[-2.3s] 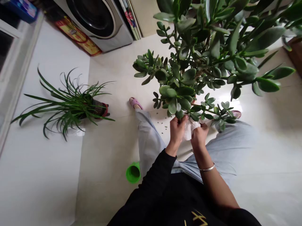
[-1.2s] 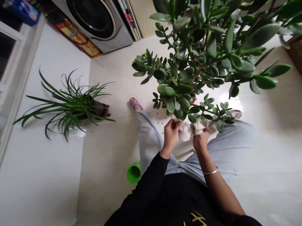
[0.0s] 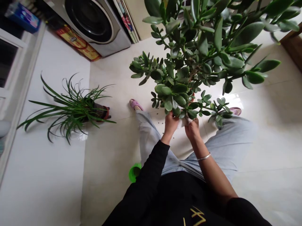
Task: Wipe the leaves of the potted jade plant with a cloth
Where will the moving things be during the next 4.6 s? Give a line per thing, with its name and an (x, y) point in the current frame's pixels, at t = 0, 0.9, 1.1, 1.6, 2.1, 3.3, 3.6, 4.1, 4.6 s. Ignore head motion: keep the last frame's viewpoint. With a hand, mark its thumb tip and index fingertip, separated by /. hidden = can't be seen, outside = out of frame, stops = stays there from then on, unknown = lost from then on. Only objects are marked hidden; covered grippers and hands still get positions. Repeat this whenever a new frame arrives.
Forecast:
white cloth: (185, 120) (183, 121) (182, 121) (182, 121) (181, 121) (177, 122) (180, 120) (183, 117) (182, 117)
left hand: (182, 113)/(181, 113) (179, 115)/(180, 118) (178, 115)/(180, 118) (178, 117)/(179, 120) (176, 117)/(177, 119) (171, 114)/(171, 112) (176, 112)/(174, 110) (180, 113)/(179, 111) (177, 114)/(176, 111)
right hand: (183, 114)/(184, 111) (179, 117)/(181, 116) (181, 115)/(181, 112) (181, 115)/(182, 114) (180, 114)/(181, 113) (189, 114)/(192, 112) (190, 110)/(191, 109) (194, 105)/(192, 104) (193, 106)/(191, 105)

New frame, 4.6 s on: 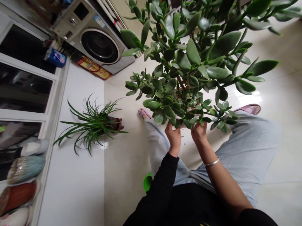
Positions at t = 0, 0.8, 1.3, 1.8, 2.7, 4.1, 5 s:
white cloth: (185, 126) (187, 139) (214, 146) (191, 126) (192, 125) (193, 126) (228, 142)
left hand: (180, 123)/(179, 120) (174, 133)/(173, 130) (172, 146)/(173, 138) (180, 138)/(186, 136) (192, 132)/(185, 129) (190, 133)/(185, 127) (184, 144)/(184, 137)
right hand: (193, 114)/(193, 113) (201, 136)/(197, 135) (234, 144)/(230, 134) (195, 118)/(196, 114) (188, 116)/(191, 117) (190, 114)/(192, 118) unknown

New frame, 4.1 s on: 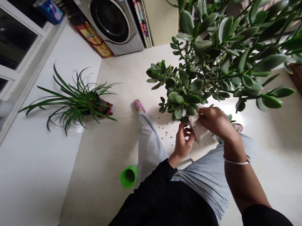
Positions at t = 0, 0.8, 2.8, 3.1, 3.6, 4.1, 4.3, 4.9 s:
white cloth: (198, 127) (229, 147) (216, 127) (208, 130) (193, 127) (193, 125) stops
left hand: (194, 133)/(190, 127) (188, 142)/(186, 136) (194, 122)/(193, 128) (197, 128)/(196, 129) (196, 127)/(193, 132) stops

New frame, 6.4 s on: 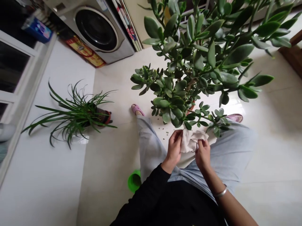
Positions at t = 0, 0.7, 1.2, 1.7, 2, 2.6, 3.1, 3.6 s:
white cloth: (192, 141) (181, 128) (182, 128) (179, 127) (182, 128) (184, 128) (184, 130) (181, 129)
left hand: (184, 133)/(184, 133) (178, 119)/(174, 119) (176, 120)/(174, 119) (177, 120)/(178, 117) (178, 117)/(178, 118) (185, 119)/(177, 115) (185, 121)/(177, 120) (174, 122)/(170, 121)
right hand: (198, 137)/(196, 135) (186, 119)/(188, 119) (190, 117)/(189, 119) (188, 118)/(188, 118) (187, 118)/(188, 116) (188, 118)/(189, 116) (188, 119)/(189, 116) (189, 121)/(189, 122)

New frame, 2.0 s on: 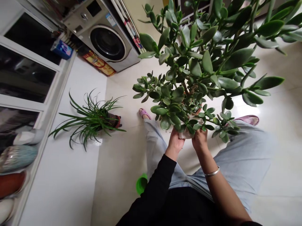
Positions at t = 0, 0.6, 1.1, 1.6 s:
left hand: (182, 122)/(182, 122) (189, 124)/(181, 119) (189, 125)/(181, 125) (178, 127)/(175, 126)

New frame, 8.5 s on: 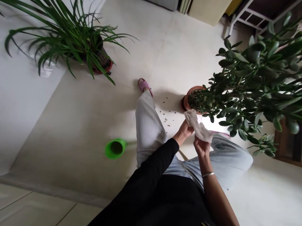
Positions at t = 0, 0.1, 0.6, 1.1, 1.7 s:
white cloth: (198, 127) (200, 127) (210, 124) (209, 126) (211, 120)
left hand: (194, 116)/(195, 118) (196, 116)/(196, 117) (203, 119)/(207, 115) (201, 118)/(204, 117) (206, 117)/(207, 117)
right hand: (206, 132)/(202, 129) (206, 130)/(202, 126) (215, 125)/(215, 122) (206, 122)/(209, 121) (209, 121)/(207, 123)

